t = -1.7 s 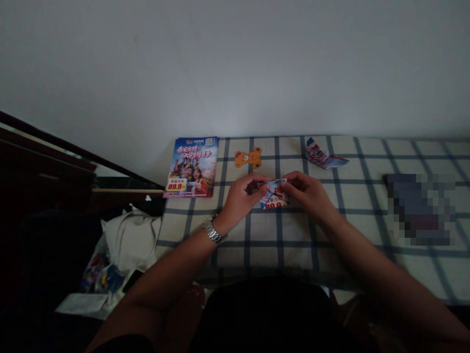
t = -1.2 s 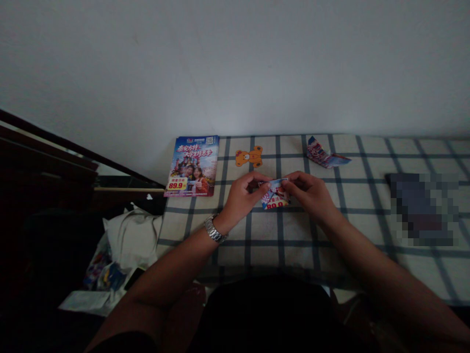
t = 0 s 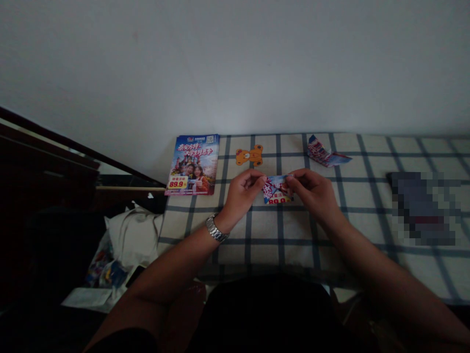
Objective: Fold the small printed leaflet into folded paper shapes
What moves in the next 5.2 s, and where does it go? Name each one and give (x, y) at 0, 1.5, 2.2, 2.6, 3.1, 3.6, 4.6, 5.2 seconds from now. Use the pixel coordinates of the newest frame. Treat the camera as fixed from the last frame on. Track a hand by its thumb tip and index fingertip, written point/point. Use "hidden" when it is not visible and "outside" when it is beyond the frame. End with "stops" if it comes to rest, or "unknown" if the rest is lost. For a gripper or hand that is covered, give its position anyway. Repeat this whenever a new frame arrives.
left hand: (268, 178)/(265, 182) (271, 181)/(268, 179) (273, 185)/(270, 182) (275, 189)/(270, 188) (274, 190)/(274, 180) (269, 182)/(268, 179) (270, 183)/(267, 180) (273, 186)/(274, 183)
right hand: (287, 178)/(287, 182) (285, 179)/(285, 183) (284, 182)/(284, 183) (280, 188)/(279, 183) (283, 185)/(283, 184) (285, 183)/(283, 180) stops

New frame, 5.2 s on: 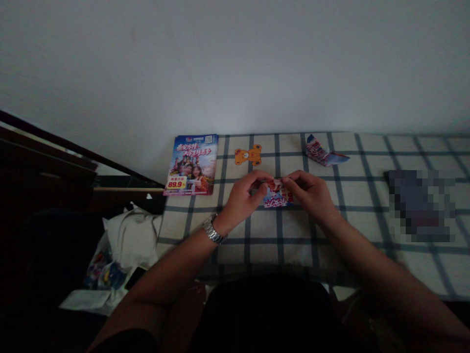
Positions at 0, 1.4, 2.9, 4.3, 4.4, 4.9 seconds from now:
left hand: (271, 185)/(273, 182) (276, 187)/(269, 186) (273, 185)/(267, 184) (273, 184)/(268, 186) (273, 185)/(268, 187) (276, 188)/(267, 193)
right hand: (283, 181)/(283, 185) (278, 187)/(280, 190) (275, 188)/(279, 194) stops

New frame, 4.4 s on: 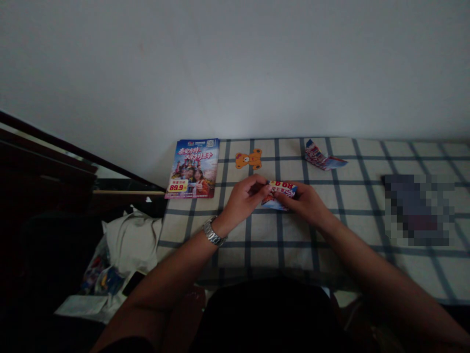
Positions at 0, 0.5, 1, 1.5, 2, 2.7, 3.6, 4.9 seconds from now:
small printed leaflet: (279, 194) (278, 194) (276, 190) (276, 191) (273, 190) (269, 185) (265, 178) (272, 185)
left hand: (274, 189)/(269, 191) (276, 192)/(268, 197) (274, 189)/(266, 192) (276, 193)/(269, 194) (273, 189)/(261, 194) (271, 186)/(262, 190) (266, 180)/(262, 178) (269, 188)/(268, 186)
right hand: (274, 195)/(274, 196) (275, 195)/(276, 198) (276, 195)/(278, 198) (276, 196)/(276, 196) (275, 196)/(273, 197) (278, 194)/(277, 201) (283, 190)/(282, 192) (282, 189)/(282, 186)

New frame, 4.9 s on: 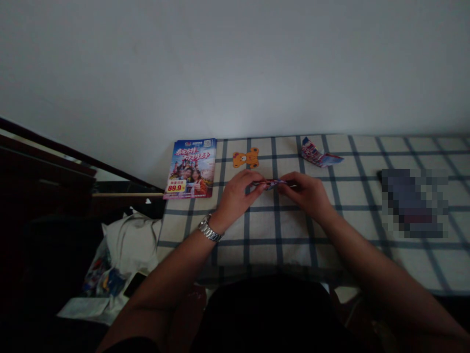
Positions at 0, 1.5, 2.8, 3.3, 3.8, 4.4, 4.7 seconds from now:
left hand: (266, 186)/(265, 184) (264, 195)/(268, 188) (267, 194)/(267, 190) (267, 190)/(264, 188) (266, 186)/(264, 183) stops
right hand: (279, 187)/(279, 184) (278, 200)/(269, 189) (277, 195)/(273, 193) (277, 187)/(276, 188) (276, 183)/(276, 183) (273, 182)/(270, 172) (271, 186)/(270, 174)

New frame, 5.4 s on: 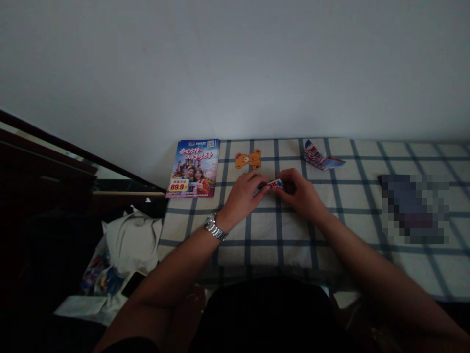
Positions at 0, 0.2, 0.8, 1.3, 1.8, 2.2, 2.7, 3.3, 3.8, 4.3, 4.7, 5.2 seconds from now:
small printed leaflet: (274, 184) (275, 183) (277, 187) (277, 184) (276, 185) (276, 184) (275, 186) (275, 186) (276, 185) (276, 190) (275, 185) (274, 195)
right hand: (274, 190)/(279, 180) (277, 189)/(284, 178) (279, 183)/(280, 184) (284, 180)/(284, 183) (283, 181)/(283, 183) (284, 180)/(284, 183) (282, 181)/(283, 184) (282, 182)/(282, 184) (284, 180)/(284, 181) (279, 186)/(279, 186) (281, 185)/(281, 182) (278, 190)/(280, 191)

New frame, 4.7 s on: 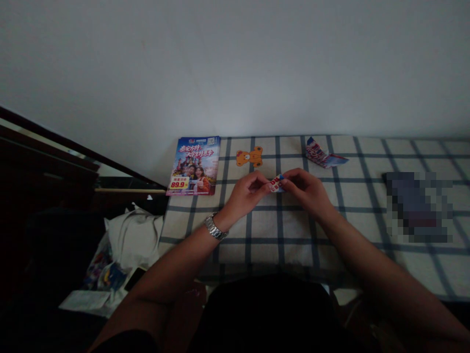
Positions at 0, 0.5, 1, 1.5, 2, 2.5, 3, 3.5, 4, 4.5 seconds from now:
small printed leaflet: (276, 183) (275, 193) (274, 187) (274, 189) (273, 187) stops
right hand: (282, 183)/(282, 180) (279, 188)/(281, 189) (281, 184)/(282, 185) (279, 187)/(280, 186) (285, 182)/(283, 184) (291, 177)/(284, 186) (282, 184)/(284, 193) (278, 187)/(277, 192) (278, 185)/(280, 193) (276, 187)/(278, 198)

